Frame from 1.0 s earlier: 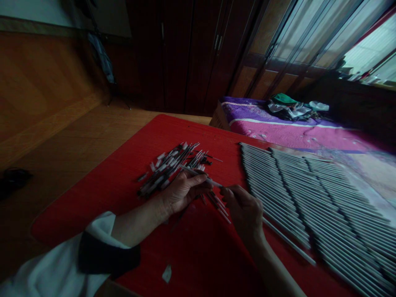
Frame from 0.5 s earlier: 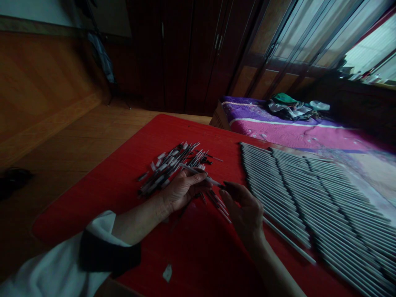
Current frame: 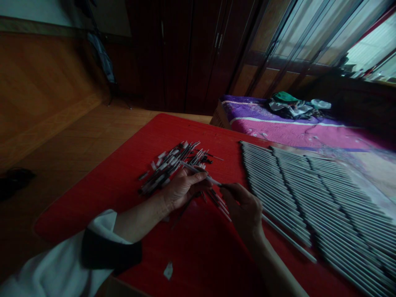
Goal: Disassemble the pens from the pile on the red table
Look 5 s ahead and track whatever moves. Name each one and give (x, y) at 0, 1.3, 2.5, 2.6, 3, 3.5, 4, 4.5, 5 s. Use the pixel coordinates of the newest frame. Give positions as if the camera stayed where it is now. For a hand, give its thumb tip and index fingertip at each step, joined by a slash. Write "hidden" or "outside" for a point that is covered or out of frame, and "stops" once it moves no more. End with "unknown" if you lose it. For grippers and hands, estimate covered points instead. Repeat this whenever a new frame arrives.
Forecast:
gray pen: (205, 177) (184, 156) (185, 157) (187, 158) (190, 160) (214, 185) stops
small translucent pen cap: hidden hidden hidden hidden (230, 183) (242, 181) (236, 184) stops
left hand: (206, 175)/(206, 173) (191, 154)/(191, 154) (191, 156)/(191, 154) (192, 156)/(192, 154) (198, 159)/(198, 161) (214, 190)/(218, 184) (207, 186)/(217, 178) stops
right hand: (223, 189)/(221, 191) (198, 196)/(196, 193) (201, 195)/(199, 194) (201, 194)/(198, 195) (230, 184)/(228, 183) (247, 183)/(243, 181) (240, 184)/(237, 184) stops

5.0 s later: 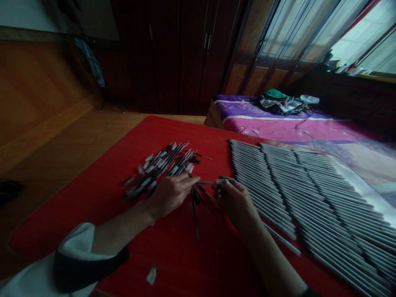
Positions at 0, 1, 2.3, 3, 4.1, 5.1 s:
left hand: (191, 185)/(201, 178) (192, 183)/(200, 176) (192, 190)/(202, 187) (190, 191)/(204, 187) (163, 157)/(166, 153) (164, 183)/(163, 177)
right hand: (224, 182)/(221, 181) (212, 189)/(215, 180) (211, 190)/(210, 189) (212, 189)/(210, 191) (278, 236)/(278, 228) (276, 233)/(280, 224)

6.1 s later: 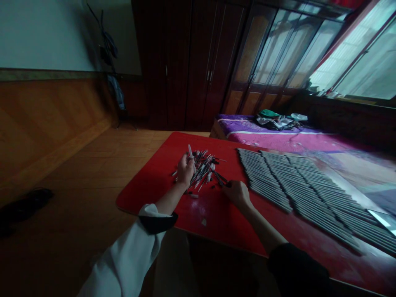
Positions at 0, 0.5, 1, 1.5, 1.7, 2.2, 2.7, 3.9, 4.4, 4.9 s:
translucent gray pen barrel: (198, 158) (204, 159) (207, 160) (208, 159) (205, 157) (192, 151) (197, 154) (220, 169) stops
thin pen refill: (220, 179) (221, 177) (220, 176) (221, 164) hidden hidden hidden hidden hidden hidden
right hand: (224, 185)/(225, 189) (225, 183)/(225, 187) (226, 183)/(225, 186) (227, 167)/(225, 170) (218, 153)/(216, 155) (215, 175)/(212, 174) (212, 179)/(209, 179) (237, 175)/(235, 174) stops

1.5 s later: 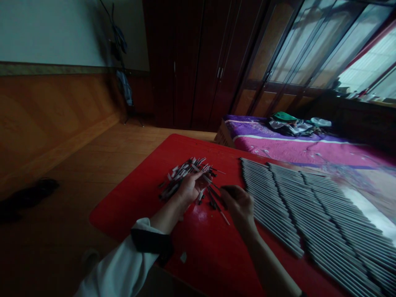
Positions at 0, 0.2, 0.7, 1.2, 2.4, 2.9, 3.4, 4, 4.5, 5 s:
translucent gray pen barrel: (200, 173) (197, 170) (183, 162) (189, 165) (214, 187) stops
left hand: (203, 172)/(205, 172) (197, 169)/(199, 167) (180, 160)/(182, 160) (186, 164)/(190, 161) (212, 185)/(213, 183) (214, 186)/(213, 185) stops
right hand: (219, 189)/(218, 190) (211, 170)/(210, 171) (207, 193)/(205, 191) (203, 197)/(200, 197) (232, 200)/(230, 196) (232, 200)/(229, 195) (231, 199)/(229, 194) (231, 197)/(227, 203) stops

